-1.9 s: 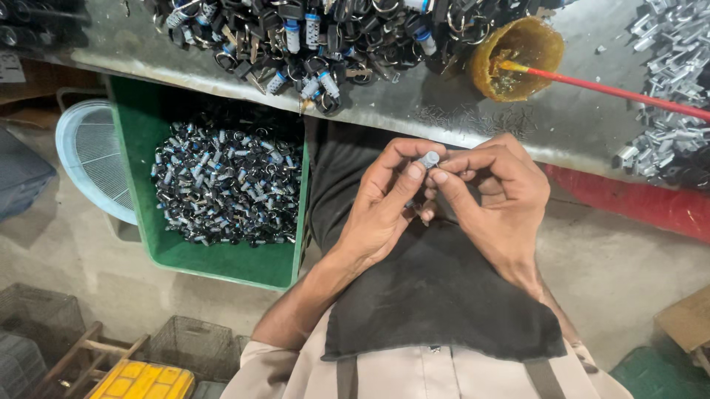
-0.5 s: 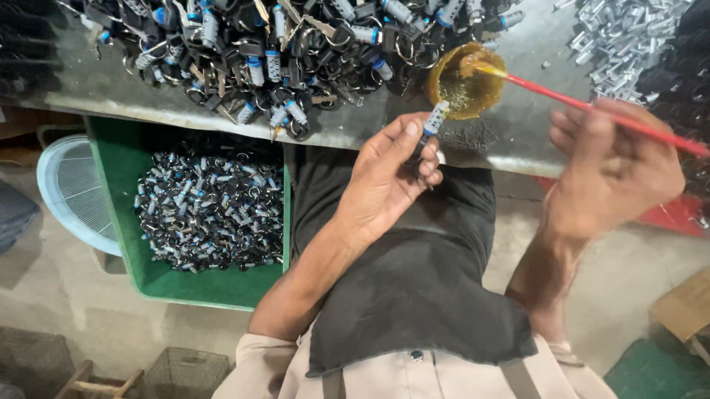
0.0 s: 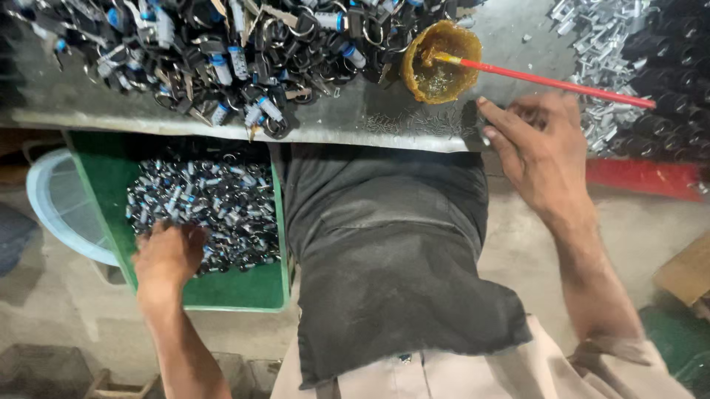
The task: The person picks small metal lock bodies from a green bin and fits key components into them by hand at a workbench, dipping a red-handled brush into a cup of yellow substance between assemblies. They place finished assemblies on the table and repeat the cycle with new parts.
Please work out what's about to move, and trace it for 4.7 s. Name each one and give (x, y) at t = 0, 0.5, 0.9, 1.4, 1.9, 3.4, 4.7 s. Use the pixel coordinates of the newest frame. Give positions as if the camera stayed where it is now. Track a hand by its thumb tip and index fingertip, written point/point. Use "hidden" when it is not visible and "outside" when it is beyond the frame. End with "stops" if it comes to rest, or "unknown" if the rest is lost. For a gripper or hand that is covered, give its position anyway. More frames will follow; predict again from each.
lock cylinder with keys: (270, 107) (226, 106) (177, 104) (376, 165) (391, 188) hidden hidden
lock cylinder with keys: (253, 114) (253, 114) (253, 114) (253, 114) (253, 114) (253, 114) (367, 174)
left hand: (212, 225)/(201, 225) (265, 121)/(273, 102) (203, 113)/(209, 93) (371, 179)/(379, 155) (374, 188)/(393, 171) (226, 173)/(216, 163) (372, 184)/(382, 162)
right hand: (491, 136)/(487, 114) (483, 153)/(489, 109) (507, 160)/(509, 153) (390, 176)/(401, 167) (412, 187)/(433, 151) (489, 151)/(496, 113) (390, 176)/(407, 172)

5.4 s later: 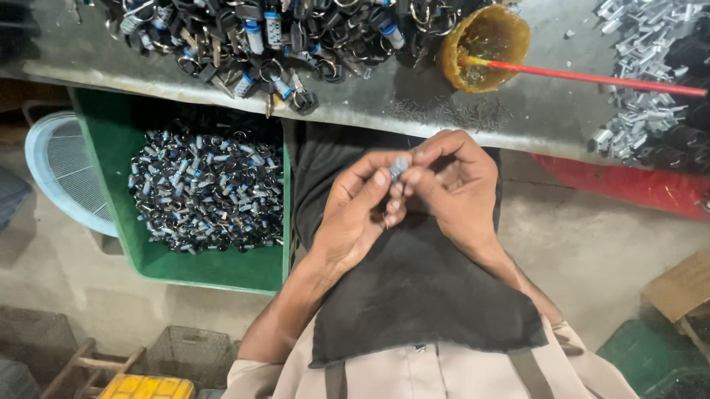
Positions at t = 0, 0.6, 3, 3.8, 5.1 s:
lock cylinder with keys: (398, 168) (312, 135) hidden (366, 184) (422, 149)
left hand: (383, 169)/(404, 159) (299, 142)/(325, 127) (383, 64)/(375, 47) (367, 188)/(377, 180) (406, 162)/(415, 147)
right hand: (411, 166)/(424, 154) (402, 159)/(400, 131) (402, 96)/(400, 72) (410, 165)/(422, 170) (539, 115)/(580, 82)

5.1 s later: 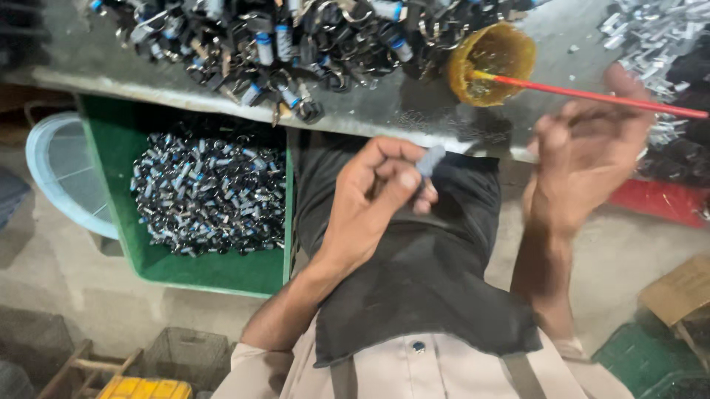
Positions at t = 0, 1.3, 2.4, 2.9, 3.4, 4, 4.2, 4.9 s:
lock cylinder with keys: (290, 96) (290, 96) (380, 163) (384, 167) (390, 176) (370, 176) (373, 180) (368, 164)
left hand: (411, 174)/(420, 158) (281, 116)/(269, 123) (375, 170)/(388, 152) (378, 172)/(396, 158) (379, 174)/(405, 162) (363, 181)/(376, 161) (365, 185)/(375, 165) (359, 176)/(365, 160)
right hand: (543, 129)/(584, 98) (447, 121)/(444, 102) (402, 167)/(416, 159) (401, 174)/(413, 164) (399, 183)/(431, 156) (410, 194)/(387, 165) (413, 197)/(385, 168) (420, 198)/(394, 167)

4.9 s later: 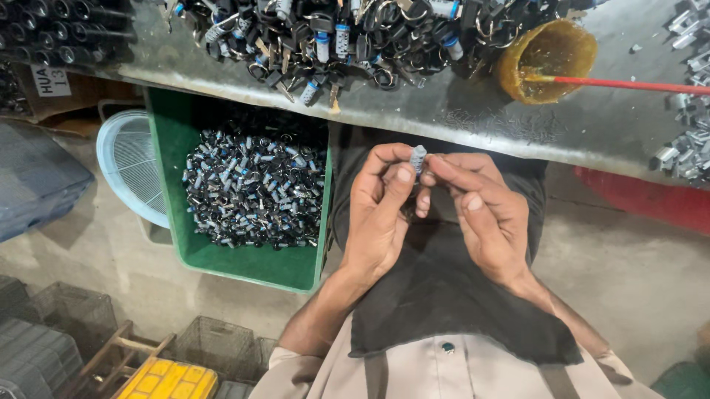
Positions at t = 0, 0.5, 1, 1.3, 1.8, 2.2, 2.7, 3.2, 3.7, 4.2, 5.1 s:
lock cylinder with keys: (417, 158) (425, 159) (419, 161) (421, 159) (389, 166) hidden hidden hidden hidden hidden hidden
lock cylinder with keys: (309, 91) (309, 91) (309, 91) (309, 91) (309, 91) (309, 91) (315, 100) (421, 171) (419, 149) (428, 113) (429, 160)
left hand: (406, 171)/(411, 156) (417, 174)/(416, 162) (412, 176)/(411, 162) (415, 175)/(417, 163) (373, 174)/(390, 164) (276, 175)/(272, 169) (318, 110)/(304, 101) (443, 176)/(447, 174) (432, 156)/(430, 160) (435, 115)/(425, 110) (415, 160)/(432, 152)
right hand: (468, 195)/(441, 164) (447, 196)/(440, 158) (436, 194)/(429, 162) (438, 194)/(432, 160) (415, 214)/(412, 165) (449, 180)/(448, 146) (444, 146)/(437, 126) (461, 176)/(478, 171) (450, 163)/(458, 154) (453, 135)/(467, 131) (443, 170)/(455, 164)

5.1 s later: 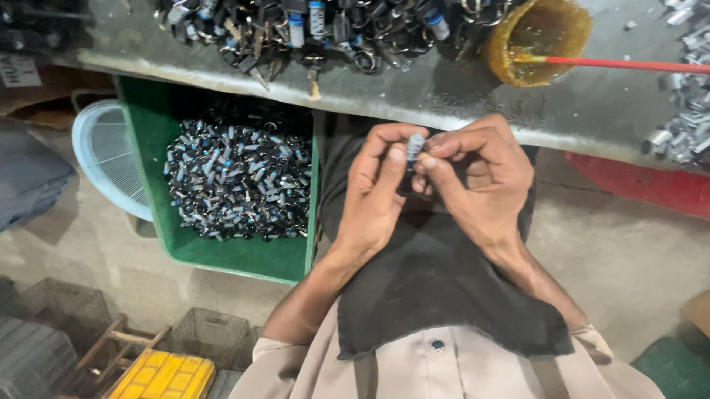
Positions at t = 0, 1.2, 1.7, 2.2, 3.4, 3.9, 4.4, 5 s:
lock cylinder with keys: (415, 147) (495, 213) (505, 206) (495, 206) hidden hidden hidden hidden
lock cylinder with keys: hidden hidden hidden hidden hidden outside (353, 75) (417, 145)
left hand: (400, 147)/(419, 138) (472, 217)/(485, 200) (488, 225)/(482, 202) (478, 222)/(477, 199) (285, 141)/(267, 121) (271, 13)/(250, 2) unknown
right hand: (430, 157)/(442, 151) (570, 217)/(528, 249) (558, 207)/(528, 224) (545, 211)/(513, 205) (411, 134)/(410, 92) (445, 136)/(447, 127) (444, 142)/(459, 142) (439, 154)/(451, 148)

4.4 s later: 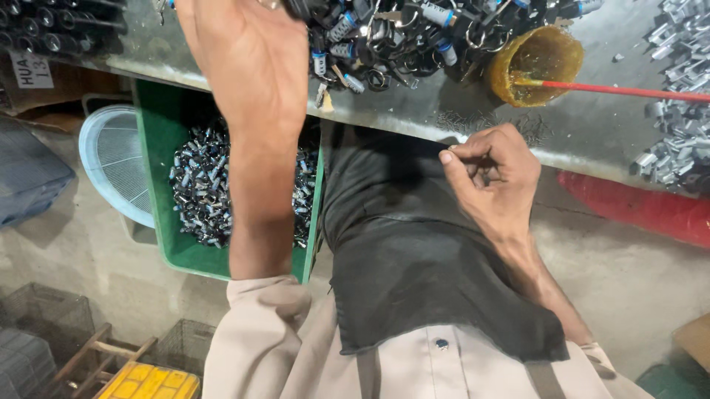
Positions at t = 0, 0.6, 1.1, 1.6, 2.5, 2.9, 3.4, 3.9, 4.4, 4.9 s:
red-handled brush: (619, 90) (619, 90) (619, 90) (619, 90) (632, 92) (646, 133) (627, 76) stops
lock cylinder with keys: (367, 90) (423, 157) (430, 167) (429, 168) (468, 141) (485, 102) (383, 166) hidden hidden hidden
right hand: (447, 156)/(462, 157) (442, 167)/(453, 162) (439, 178)/(452, 174) (442, 178)/(456, 173) (597, 113)/(633, 93) (681, 140)/(675, 136) (599, 131)/(601, 112) (542, 174)/(556, 144) (547, 174)/(559, 155) (511, 167)/(527, 166)

